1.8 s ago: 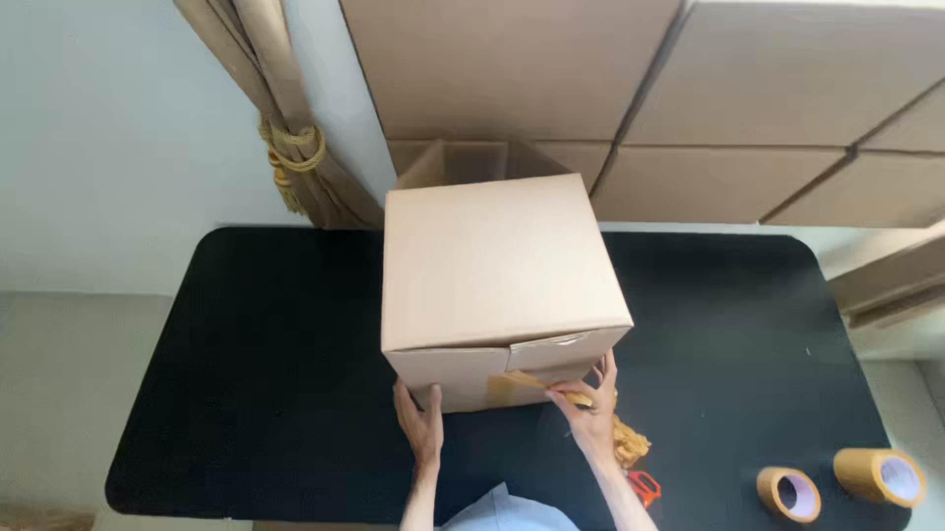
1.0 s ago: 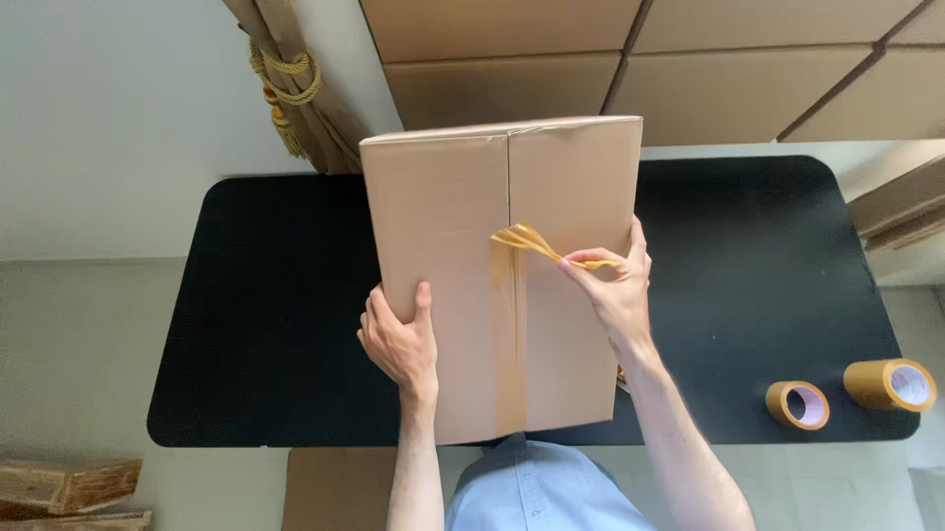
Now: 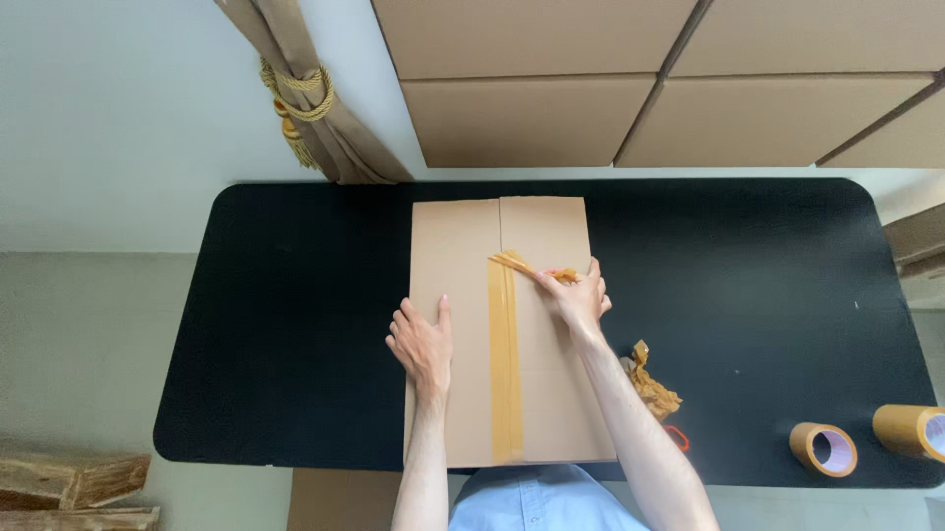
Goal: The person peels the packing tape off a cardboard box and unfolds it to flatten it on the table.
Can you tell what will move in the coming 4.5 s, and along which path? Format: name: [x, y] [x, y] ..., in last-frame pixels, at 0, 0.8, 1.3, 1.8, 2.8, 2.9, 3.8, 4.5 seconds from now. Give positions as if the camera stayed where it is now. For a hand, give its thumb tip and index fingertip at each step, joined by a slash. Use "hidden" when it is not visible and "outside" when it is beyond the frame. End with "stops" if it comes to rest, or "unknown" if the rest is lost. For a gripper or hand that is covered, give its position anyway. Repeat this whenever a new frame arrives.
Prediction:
strip of brown packing tape: [506, 310] [506, 322] [503, 336] [504, 335] [509, 360] [511, 363] [516, 383] [517, 383]
left hand: [444, 299]/[410, 304] [480, 298]/[480, 270] [478, 300]/[476, 270] [477, 297]/[478, 268] [479, 296]/[478, 268] [478, 296]/[476, 270] [477, 341]/[472, 307] [482, 371]/[480, 336]
right hand: [528, 275]/[591, 254] [513, 298]/[501, 292] [512, 330]/[501, 322] [494, 292]/[500, 279] [503, 334]/[504, 330] [514, 341]/[510, 340] [520, 375]/[509, 367] [522, 383]/[521, 371]

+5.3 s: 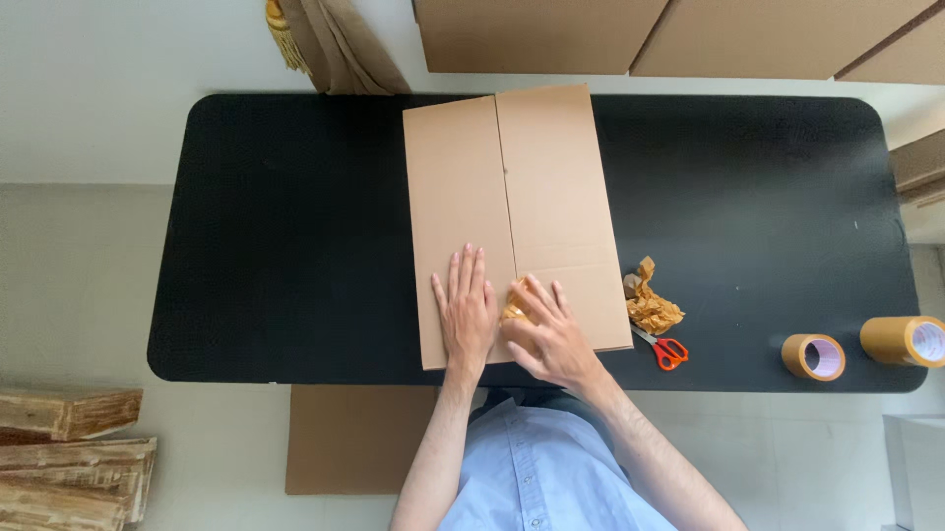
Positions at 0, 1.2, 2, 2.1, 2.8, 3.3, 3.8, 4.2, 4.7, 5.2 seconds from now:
strip of brown packing tape: [515, 302] [531, 311] [525, 345] [525, 346] [524, 369] [539, 392] [555, 426] [663, 342] [666, 309] [656, 325]
left hand: [487, 285]/[483, 250] [492, 290]/[486, 257] [500, 298]/[488, 267] [507, 308]/[492, 272] [502, 308]/[483, 271] [502, 305]/[485, 270] [494, 304]/[477, 268] [519, 289]/[504, 259] [616, 297]/[608, 269] [616, 303]/[616, 270]
right hand: [504, 343]/[502, 328] [529, 327]/[533, 295] [535, 359]/[526, 334] [536, 359]/[522, 338] [522, 393]/[518, 399] [549, 413]/[540, 409] [565, 437]/[550, 432] [646, 345]/[668, 328] [674, 311]/[688, 296] [671, 318]/[656, 315]

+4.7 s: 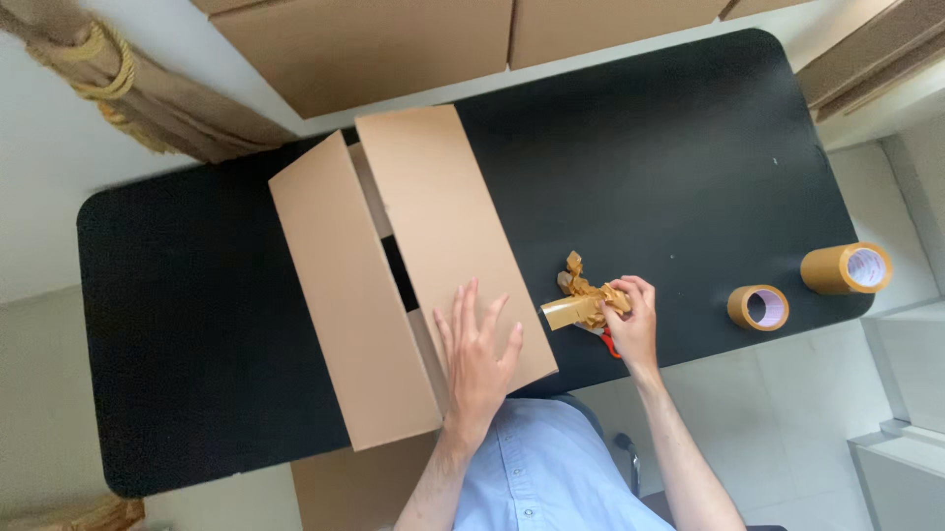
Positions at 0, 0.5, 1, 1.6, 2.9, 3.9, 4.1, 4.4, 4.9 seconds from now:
cardboard box: [406, 274] [409, 275] [405, 276] [400, 283] [390, 293] [410, 280] [412, 281] [427, 271] [433, 271]
strip of brown packing tape: [591, 307] [599, 312] [600, 303] [602, 276] [605, 300] stops
crumpled wad of brown tape: [580, 286] [583, 301] [586, 294] [589, 269] [579, 293] stops
left hand: [521, 326]/[509, 297] [532, 323]/[525, 288] [525, 321]/[519, 285] [522, 330]/[514, 297] [443, 348]/[444, 317] [410, 339]/[368, 318] [407, 341]/[365, 319] [432, 334]/[370, 315] [445, 337]/[365, 309]
right hand: [603, 304]/[613, 285] [614, 299]/[600, 298] [616, 291]/[617, 298] [619, 301]/[618, 285] [497, 330]/[493, 308] [469, 385]/[462, 308] [541, 363]/[535, 275] [566, 345]/[568, 263] [575, 339]/[574, 266]

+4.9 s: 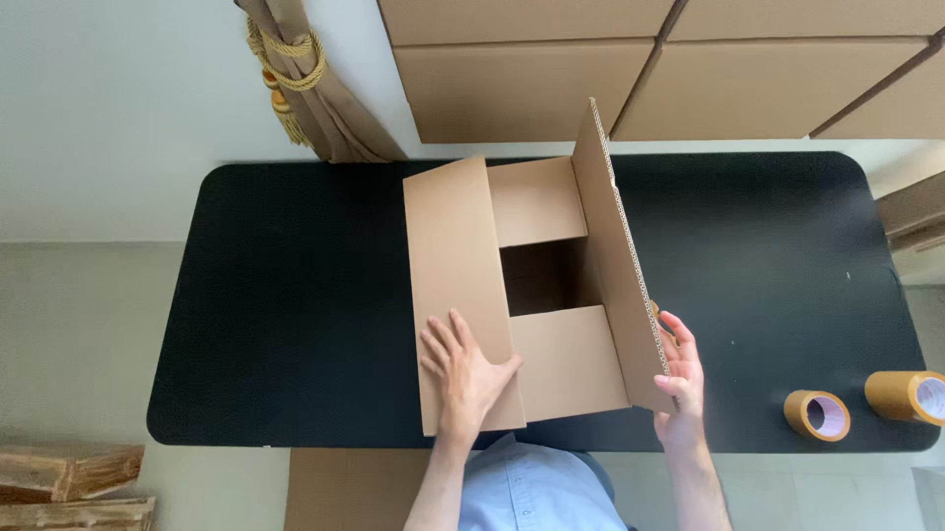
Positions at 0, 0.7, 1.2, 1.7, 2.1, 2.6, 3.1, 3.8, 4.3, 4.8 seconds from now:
cardboard box: [529, 289] [513, 288] [518, 286] [515, 291] [509, 291] [510, 291] [511, 277] [518, 271] [517, 275] [526, 279]
left hand: [516, 355]/[449, 312] [385, 371]/[405, 323] [434, 366]/[422, 314] [515, 312]/[504, 325] [508, 316]/[500, 314] [507, 321]/[503, 327] [505, 323]/[502, 334] [518, 316]/[506, 325] [532, 376]/[520, 373] [544, 425]/[536, 419]
right hand: [658, 379]/[662, 315] [667, 379]/[665, 317] [679, 359]/[681, 322] [522, 305]/[518, 286] [498, 276]/[509, 241] [482, 216]/[478, 190] [473, 187]/[492, 138] [531, 334]/[533, 318] [550, 385]/[551, 368] [565, 422]/[565, 408]

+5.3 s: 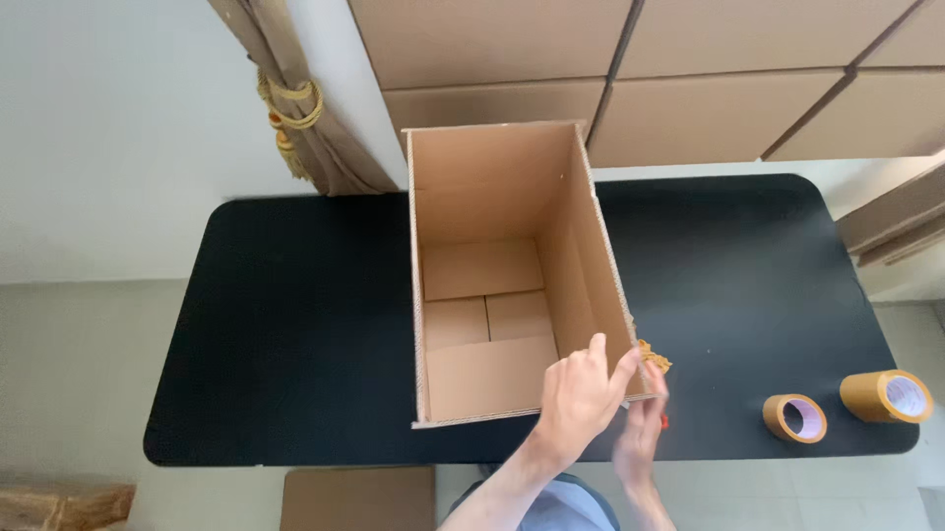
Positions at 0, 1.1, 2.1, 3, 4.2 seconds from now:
cardboard box: [511, 277] [454, 278] [460, 276] [473, 261] [489, 243]
left hand: [636, 351]/[602, 369] [354, 397]/[354, 389] [570, 364]/[549, 307] [569, 323]/[580, 287] [404, 376]/[406, 363]
right hand: [641, 396]/[646, 365] [607, 349]/[613, 329] [587, 341]/[594, 323] [616, 318]/[595, 299] [432, 386]/[424, 351]

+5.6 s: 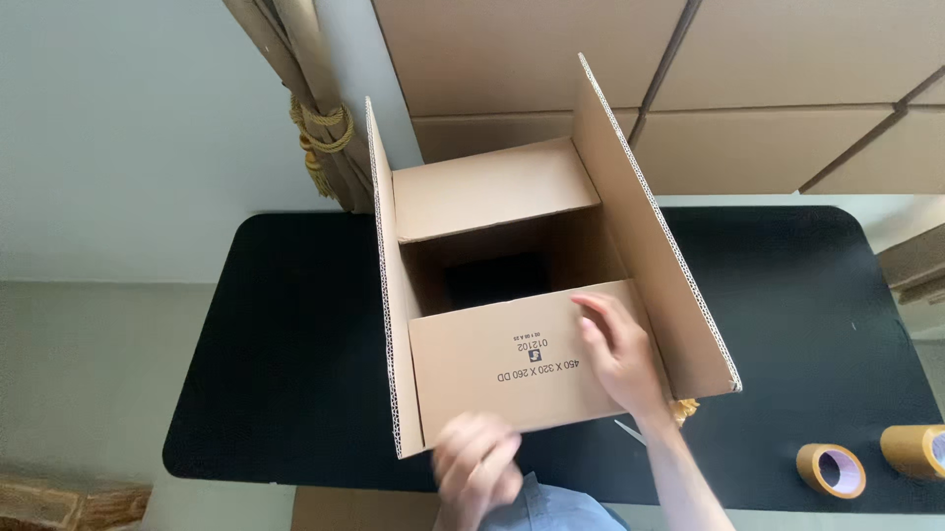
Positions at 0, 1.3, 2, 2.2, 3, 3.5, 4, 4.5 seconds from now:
left hand: [501, 465]/[514, 440] [544, 272]/[535, 285] [540, 279]/[540, 292] [539, 275]/[535, 285] [572, 316]/[546, 343] [591, 415]/[572, 411] [375, 442]/[370, 357] [397, 361]/[390, 287]
right hand: [587, 319]/[573, 301] [514, 211]/[521, 162] [515, 165]/[517, 118] [526, 237]/[519, 238] [594, 313]/[589, 329] [625, 423]/[607, 393] [739, 371]/[672, 344] [738, 449]/[675, 384]

